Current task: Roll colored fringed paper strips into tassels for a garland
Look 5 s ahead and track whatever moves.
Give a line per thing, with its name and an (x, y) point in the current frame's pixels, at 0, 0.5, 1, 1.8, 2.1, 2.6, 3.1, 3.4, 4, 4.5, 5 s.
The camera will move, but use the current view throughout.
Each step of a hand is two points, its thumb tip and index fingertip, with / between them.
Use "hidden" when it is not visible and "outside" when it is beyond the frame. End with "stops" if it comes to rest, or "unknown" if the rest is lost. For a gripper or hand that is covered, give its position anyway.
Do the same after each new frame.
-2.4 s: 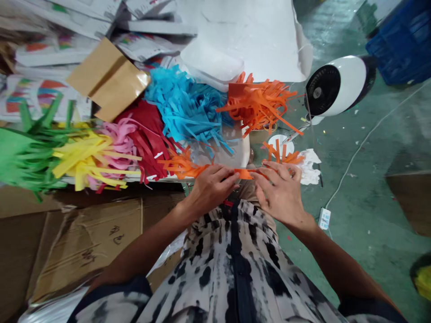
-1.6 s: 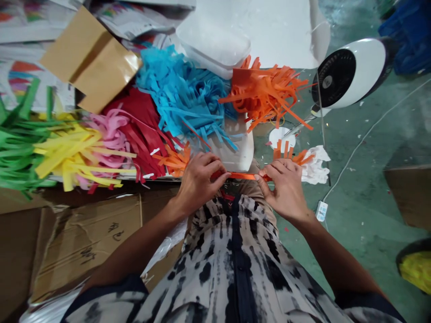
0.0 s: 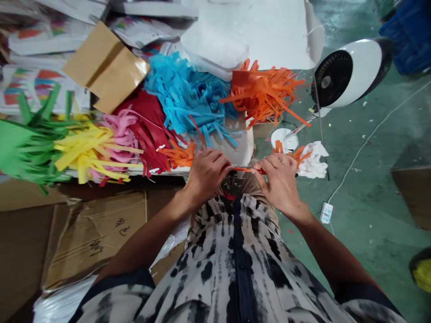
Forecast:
orange fringed paper strip: (242, 169) (243, 167) (235, 179) (229, 203) (218, 178) (204, 180) (189, 158) (200, 161) (195, 166) (204, 163) (206, 175)
left hand: (234, 166)/(228, 168) (233, 172)/(244, 170) (230, 182)/(233, 182) (248, 186)/(243, 183) (228, 142)/(224, 144) (226, 151)/(221, 154) (197, 119)/(199, 131) (210, 131)/(210, 138) (201, 138)/(205, 141) (220, 156)/(224, 158) (226, 163)/(229, 166)
right hand: (255, 170)/(255, 171) (255, 173)/(246, 171) (244, 181)/(237, 180) (248, 163)/(245, 168) (232, 156)/(218, 132) (220, 134)/(221, 136) (188, 91)/(201, 107) (222, 56)/(221, 57) (201, 92)/(202, 99) (227, 149)/(229, 150) (236, 159)/(233, 158)

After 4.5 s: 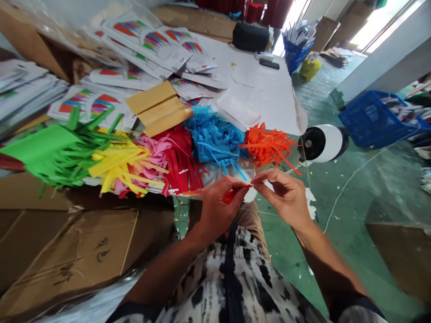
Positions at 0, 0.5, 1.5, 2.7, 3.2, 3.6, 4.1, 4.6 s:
orange fringed paper strip: (234, 192) (235, 200) (241, 208) (252, 210) (257, 210) (306, 164) (287, 161) (295, 166)
left hand: (248, 188)/(249, 190) (253, 194)/(255, 197) (258, 206)/(262, 208) (265, 202)/(264, 202) (268, 207)/(259, 220) (263, 192)/(260, 199) (253, 134)/(247, 134) (255, 134)/(256, 134)
right hand: (255, 185)/(256, 185) (260, 193)/(259, 192) (266, 203)/(264, 203) (271, 203)/(273, 188) (287, 195)/(283, 196) (351, 154)/(338, 151) (282, 163)/(275, 161) (301, 198)/(297, 198)

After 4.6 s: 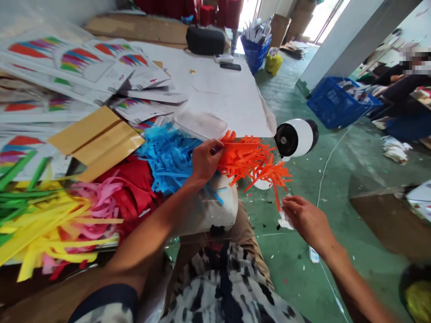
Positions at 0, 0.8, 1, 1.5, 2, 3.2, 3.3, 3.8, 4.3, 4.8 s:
orange fringed paper strip: (237, 153) (233, 153) (234, 154) (243, 143) (322, 111) (225, 313) (225, 301) (256, 216) (264, 166) (216, 193)
left hand: (223, 149)/(224, 149) (225, 149)/(225, 149) (223, 149)/(224, 149) (222, 151)/(223, 149) (223, 132)/(230, 121) outside/(222, 295) outside/(230, 286) (228, 254)/(216, 248) (185, 165)/(194, 186) (187, 194)/(182, 189)
right hand: (285, 207)/(281, 207) (235, 146)/(238, 148) (240, 150)/(237, 153) (254, 120)/(252, 127) (372, 111)/(362, 87) (255, 310)/(249, 268) (257, 300)/(261, 266) (308, 201)/(302, 181) (338, 185)/(322, 174) (267, 222)/(259, 222)

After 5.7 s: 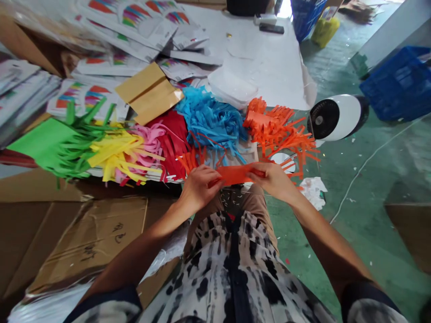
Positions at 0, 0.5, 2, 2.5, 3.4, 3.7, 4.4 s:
orange fringed paper strip: (236, 174) (232, 175) (235, 175) (231, 175) (233, 173) (225, 175) (234, 174)
left hand: (225, 181)/(223, 184) (223, 174)/(217, 177) (226, 193)/(237, 189) (222, 180)/(220, 180) (230, 181)/(236, 180) (198, 179)/(203, 180) (232, 179)/(231, 177)
right hand: (249, 174)/(249, 180) (245, 172)/(250, 175) (244, 192)/(238, 186) (245, 176)/(245, 179) (240, 178)/(233, 176) (256, 186)/(245, 181) (239, 176)/(237, 178)

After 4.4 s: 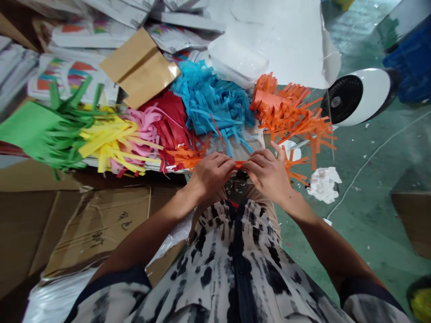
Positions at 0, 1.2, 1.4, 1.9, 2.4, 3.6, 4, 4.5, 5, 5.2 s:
orange fringed paper strip: (239, 164) (239, 164) (234, 164) (241, 162) (238, 163) (239, 171) (247, 173) (242, 180) (249, 209) (249, 217)
right hand: (244, 167)/(241, 168) (251, 170)/(243, 165) (264, 170)/(251, 167) (251, 166)/(247, 164) (250, 162)/(250, 167) (241, 176)/(241, 173) (259, 184)/(261, 175) (242, 184)/(241, 184) (265, 182)/(255, 179) (263, 183)/(255, 182)

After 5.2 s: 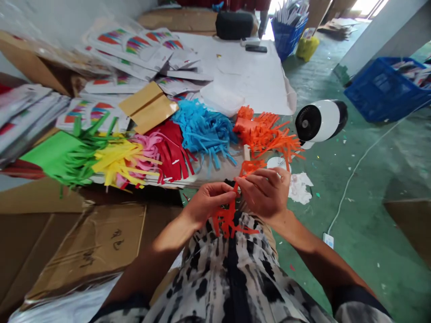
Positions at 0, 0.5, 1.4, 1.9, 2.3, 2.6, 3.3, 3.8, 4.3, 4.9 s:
orange fringed paper strip: (230, 212) (225, 191) (226, 192) (201, 180) (200, 176) (194, 177) (199, 187) (205, 192) (210, 195) (221, 198)
left hand: (240, 195)/(236, 198) (226, 169)/(223, 170) (235, 176)/(231, 177) (204, 161)/(205, 166) (205, 161)/(207, 166) (198, 163)/(200, 166) (213, 180)/(216, 180) (221, 184)/(224, 187) (227, 189)/(228, 189) (237, 194)/(235, 190)
right hand: (242, 184)/(235, 184) (228, 184)/(223, 175) (235, 172)/(234, 175) (231, 99)/(231, 101) (232, 100)/(230, 99) (212, 99)/(215, 104) (219, 176)/(217, 165) (227, 183)/(226, 175) (228, 190)/(226, 180) (237, 189)/(238, 192)

